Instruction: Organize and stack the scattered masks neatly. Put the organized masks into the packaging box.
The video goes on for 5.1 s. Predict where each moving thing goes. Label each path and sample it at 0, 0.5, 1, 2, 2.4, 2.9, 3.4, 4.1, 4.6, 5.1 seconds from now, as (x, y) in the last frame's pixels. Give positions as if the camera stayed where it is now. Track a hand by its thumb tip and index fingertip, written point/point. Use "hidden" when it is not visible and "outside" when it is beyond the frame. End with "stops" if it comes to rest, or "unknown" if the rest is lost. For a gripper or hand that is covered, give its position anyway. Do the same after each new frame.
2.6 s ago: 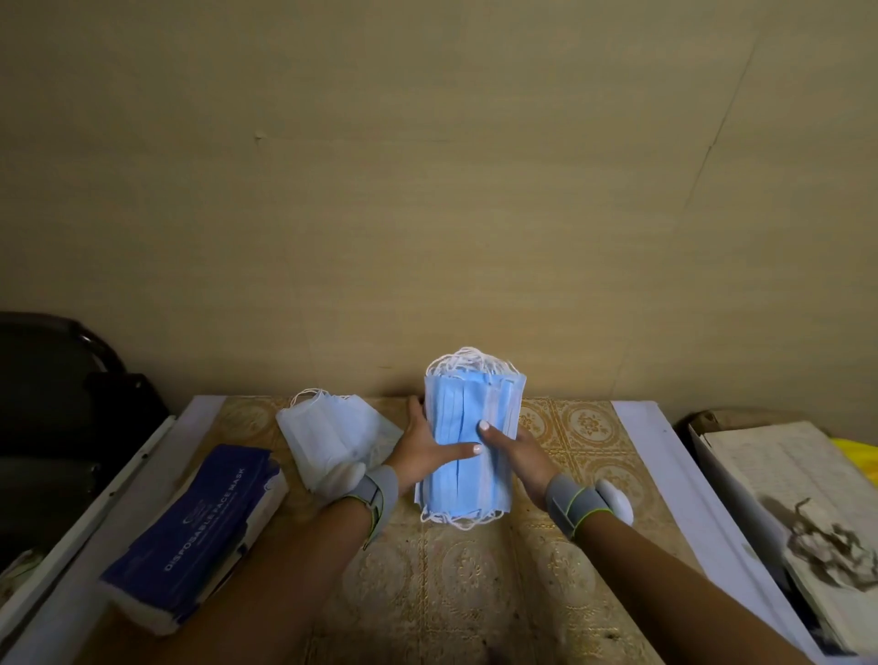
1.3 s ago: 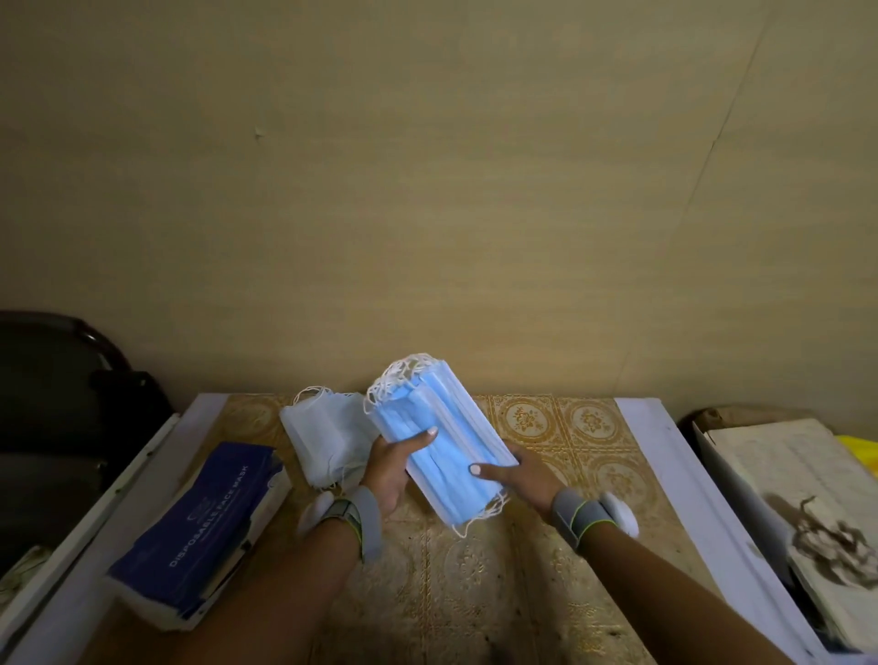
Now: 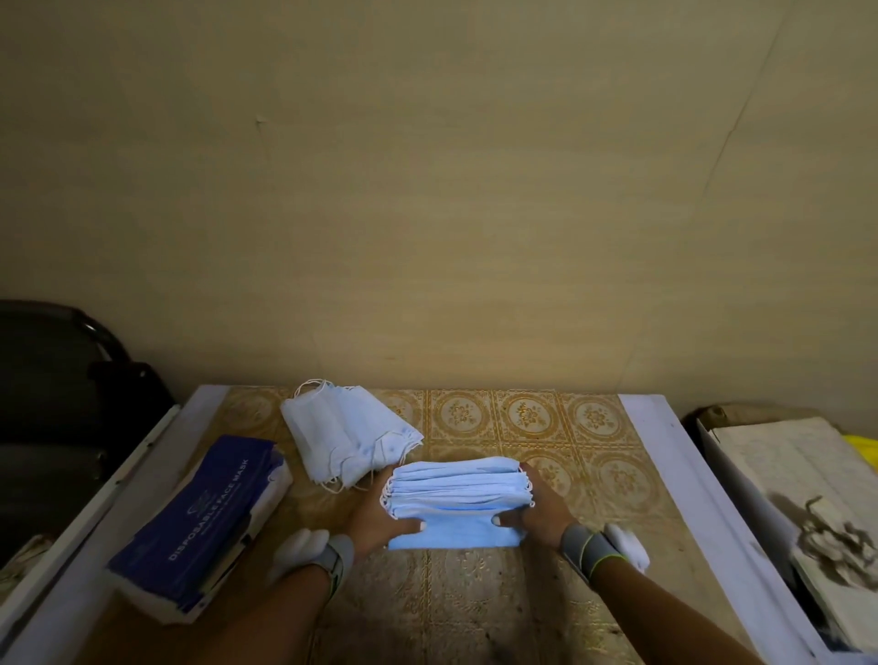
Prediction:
thick stack of blue face masks: (458, 503) (460, 505) (438, 461) (438, 464) (404, 466) (385, 470) (412, 463) (430, 461) stops
left hand: (450, 522)/(435, 465) (436, 520)/(416, 477) (393, 424)/(367, 416) (383, 424)/(375, 412) (337, 458)/(328, 445) (294, 462)/(302, 464) (320, 474)/(328, 478) (344, 462)/(352, 467) (357, 474)/(356, 477) (354, 438)/(363, 434)
right hand: (488, 521)/(500, 467) (492, 517)/(502, 480) (475, 415)/(490, 405) (463, 440)/(471, 425) (431, 445)/(432, 429) (415, 445)/(416, 425) (439, 441)/(440, 424) (459, 441)/(461, 424) (459, 442)/(463, 424) (465, 444)/(467, 424)

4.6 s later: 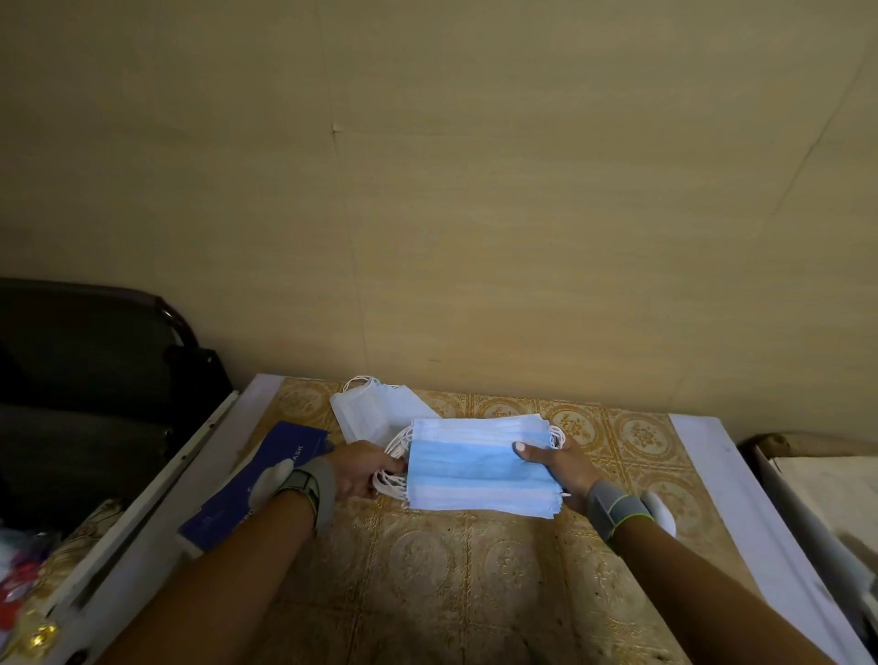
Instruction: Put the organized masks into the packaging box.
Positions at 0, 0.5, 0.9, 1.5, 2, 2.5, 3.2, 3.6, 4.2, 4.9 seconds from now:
thick stack of blue face masks: (481, 465) (482, 464) (493, 464) (492, 469) (493, 462) (500, 471) (505, 471) (508, 465) (487, 485) (481, 502)
left hand: (404, 469)/(403, 473) (403, 434)/(412, 431) (402, 442)/(415, 428) (405, 451)/(408, 443) (430, 427)/(436, 434) (399, 465)/(407, 466) (416, 463)/(415, 461) (416, 458)/(419, 462) (496, 450)/(477, 427) (499, 497)/(493, 485)
right hand: (506, 446)/(509, 429) (512, 450)/(514, 430) (523, 447)/(524, 429) (522, 449)/(523, 432) (526, 446)/(524, 429) (530, 452)/(529, 438) (532, 447)/(532, 434) (542, 451)/(541, 435) (518, 456)/(515, 437) (506, 457)/(506, 438)

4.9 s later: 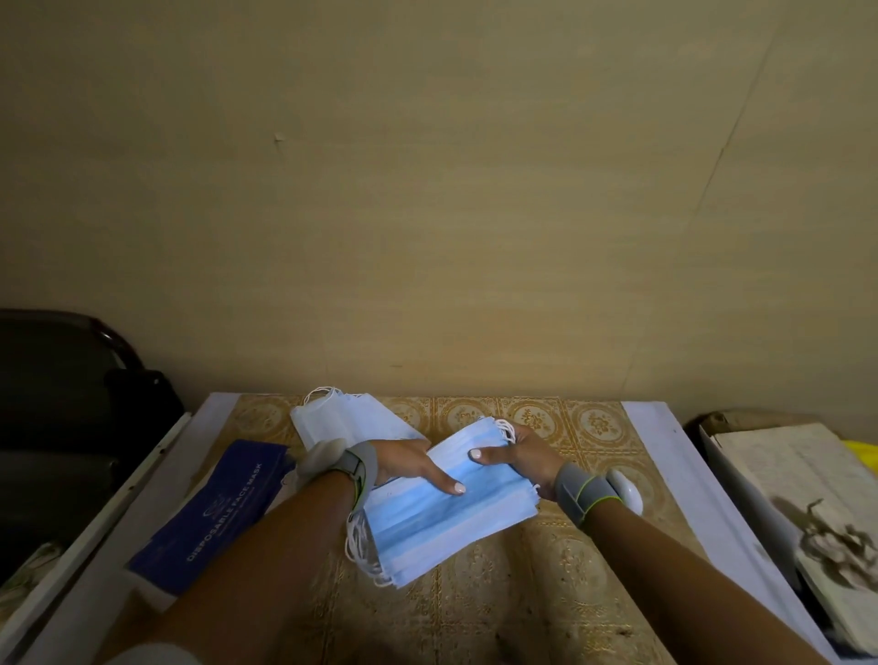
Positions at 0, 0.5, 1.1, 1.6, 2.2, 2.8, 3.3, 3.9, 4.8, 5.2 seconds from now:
thick stack of blue face masks: (446, 502) (435, 493) (430, 500) (422, 499) (409, 505) (415, 517) (391, 525) (390, 535) (380, 518) (331, 533)
blue disposable face mask box: (213, 521) (213, 521) (213, 521) (213, 521) (213, 521) (213, 521) (213, 521) (217, 529) (238, 543) (293, 581)
left hand: (463, 495)/(458, 484) (450, 484)/(450, 476) (445, 491)/(444, 481) (438, 493)/(436, 482) (427, 502)/(427, 482) (437, 515)/(426, 485) (339, 457)/(315, 467) (271, 524)/(239, 459) (269, 437)/(291, 426) (303, 457)/(333, 445)
right hand: (468, 455)/(467, 436) (484, 456)/(474, 442) (502, 456)/(504, 449) (488, 481)/(482, 453) (516, 463)/(512, 445) (444, 516)/(443, 482) (422, 516)/(419, 494) (420, 526)/(409, 496) (417, 505)/(408, 492) (363, 514)/(356, 482)

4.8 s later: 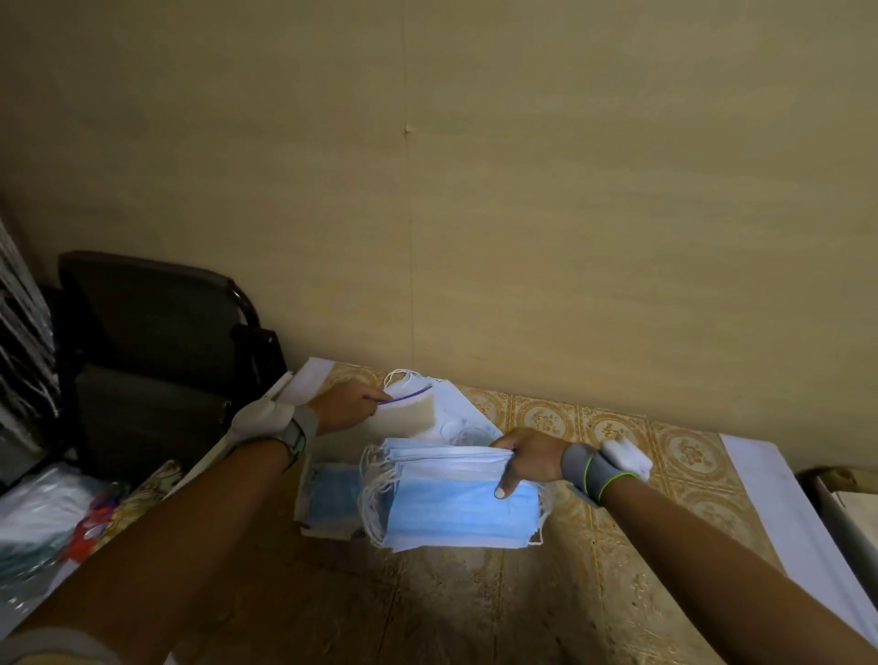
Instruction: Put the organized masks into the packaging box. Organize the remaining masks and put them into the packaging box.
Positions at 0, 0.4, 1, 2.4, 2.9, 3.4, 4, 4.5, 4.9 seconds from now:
thick stack of blue face masks: (461, 496) (413, 500) (393, 509) (395, 516) (397, 511) (401, 512) (390, 538) hidden hidden
blue disposable face mask box: (350, 487) (392, 531) (389, 524) (398, 524) stops
left hand: (367, 403)/(384, 397) (393, 426)/(419, 421) (402, 417)/(431, 402) (373, 507)/(380, 487) (387, 524)/(395, 473) (365, 530)/(378, 475) (427, 413)/(420, 417) (407, 426)/(393, 436) (411, 424)/(404, 420)
right hand: (494, 493)/(486, 479) (442, 490)/(436, 460) (424, 508)/(427, 471) (428, 571)/(423, 525) (425, 525)/(413, 480) (445, 509)/(424, 480) (518, 445)/(493, 453) (519, 443)/(511, 445) (492, 427)/(492, 417)

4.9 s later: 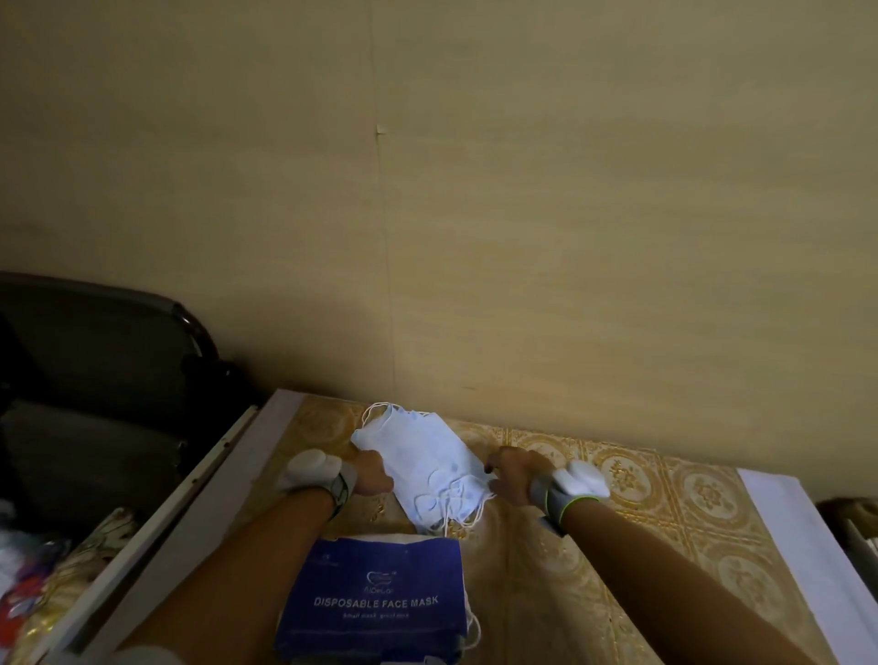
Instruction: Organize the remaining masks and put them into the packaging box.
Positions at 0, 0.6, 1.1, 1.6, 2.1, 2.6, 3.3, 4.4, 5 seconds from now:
thin stack of pale blue face masks: (425, 465) (427, 460) (433, 470) (437, 451) (449, 441) (489, 443) (522, 495) (526, 488) (517, 473)
left hand: (393, 478)/(384, 470) (404, 461)/(391, 461) (413, 453)/(403, 462) (446, 397)/(453, 433) (442, 415)/(440, 415) (484, 437)/(478, 414) (509, 479)/(501, 441) (491, 458)/(492, 451) (469, 435)/(477, 433)
right hand: (488, 479)/(487, 464) (442, 468)/(467, 434) (428, 480)/(452, 468) (423, 471)/(431, 448) (464, 435)/(478, 427) (494, 470)/(498, 442) (515, 490)/(521, 463) (546, 489)/(562, 468) (537, 491)/(535, 463)

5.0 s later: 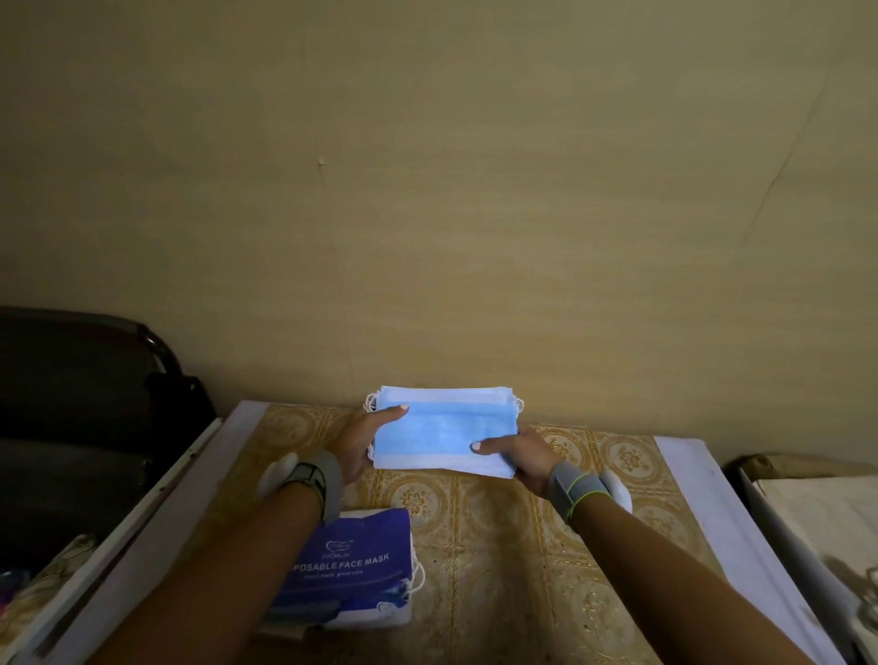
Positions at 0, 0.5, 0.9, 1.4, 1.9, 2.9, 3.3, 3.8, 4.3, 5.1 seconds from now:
thin stack of pale blue face masks: (444, 431) (436, 433) (438, 440) (414, 453) (411, 465) (434, 474) (443, 464) (430, 467) (366, 518) (342, 552)
left hand: (409, 410)/(417, 409) (390, 411)/(387, 406) (355, 426)/(365, 420) (381, 454)/(382, 440) (379, 458)/(376, 449) (327, 500)/(350, 493) (349, 561)/(344, 494) (321, 589)/(342, 514) (313, 464)/(313, 450) (330, 563)/(341, 516)
right hand: (467, 451)/(467, 430) (461, 443)/(457, 424) (464, 449)/(460, 432) (442, 449)/(438, 439) (485, 440)/(485, 440) (465, 481)/(456, 468) (471, 474)/(461, 456) (460, 478)/(449, 461) (400, 512)/(397, 505) (373, 545)/(374, 495)

